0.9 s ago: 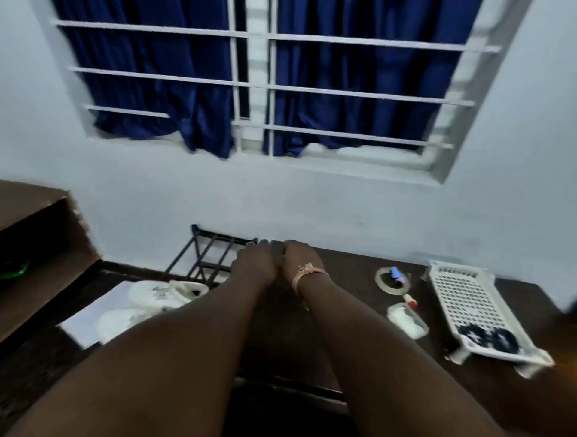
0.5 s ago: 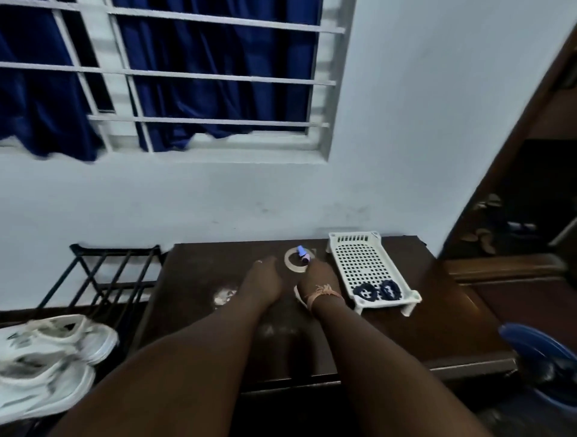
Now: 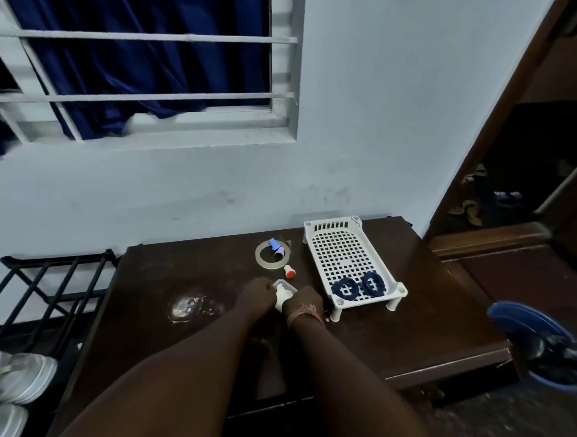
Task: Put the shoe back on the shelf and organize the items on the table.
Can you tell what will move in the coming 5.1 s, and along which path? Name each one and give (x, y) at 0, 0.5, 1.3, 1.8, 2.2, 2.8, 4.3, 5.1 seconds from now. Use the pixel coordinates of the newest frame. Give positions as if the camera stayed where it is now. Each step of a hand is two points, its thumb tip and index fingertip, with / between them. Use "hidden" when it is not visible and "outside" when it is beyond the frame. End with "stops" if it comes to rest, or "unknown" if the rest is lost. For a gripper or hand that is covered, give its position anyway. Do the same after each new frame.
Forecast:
small clear box with white contents: (284, 294) (318, 246) (318, 234) (328, 234) stops
red nail polish bottle with cream cap: (289, 271) (289, 271) (289, 271) (306, 259) (320, 248) (331, 270) stops
nail polish bottle with pink cap: (279, 252) (279, 252) (279, 252) (279, 252) (279, 252) (279, 252) (348, 247) (339, 270)
nail polish bottle with blue cap: (274, 245) (274, 245) (274, 245) (274, 245) (274, 245) (274, 245) (296, 246) (328, 249)
left hand: (274, 289)/(273, 294) (304, 240)/(308, 246) (285, 240)/(290, 239) (266, 254)/(274, 256) (285, 254)/(292, 260) (279, 260)/(282, 255) (294, 247)/(297, 250) (333, 250)/(326, 249)
right hand: (285, 287)/(289, 302) (333, 240)/(336, 238) (332, 227)/(332, 221) (283, 257)/(284, 261) (321, 248)/(320, 244) (330, 270)/(326, 263) (349, 249)/(344, 250) (341, 263)/(335, 241)

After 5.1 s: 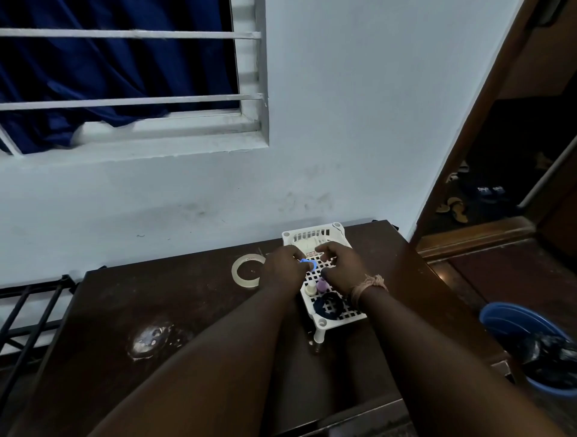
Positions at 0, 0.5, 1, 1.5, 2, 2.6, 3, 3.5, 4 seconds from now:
nail polish bottle with blue cap: (308, 263) (335, 271) (335, 279) stops
roll of clear tape: (250, 270) (250, 270) (251, 269) (259, 276) (321, 241) (340, 256) (338, 262) (334, 265) (332, 263)
left hand: (312, 265)/(305, 264) (268, 258)/(270, 260) (254, 272)/(230, 280) (258, 283)/(246, 289) (308, 238)/(295, 239) (314, 258)/(317, 265) (318, 263)/(319, 269) (309, 260)/(307, 260) (302, 255)/(300, 258)
right hand: (322, 278)/(315, 255) (338, 279)/(335, 274) (333, 283)/(335, 278) (338, 252)/(337, 263) (336, 233)/(334, 237) (362, 260)/(356, 261) (361, 262)/(353, 262) (354, 262)/(350, 261) (354, 267)/(346, 266)

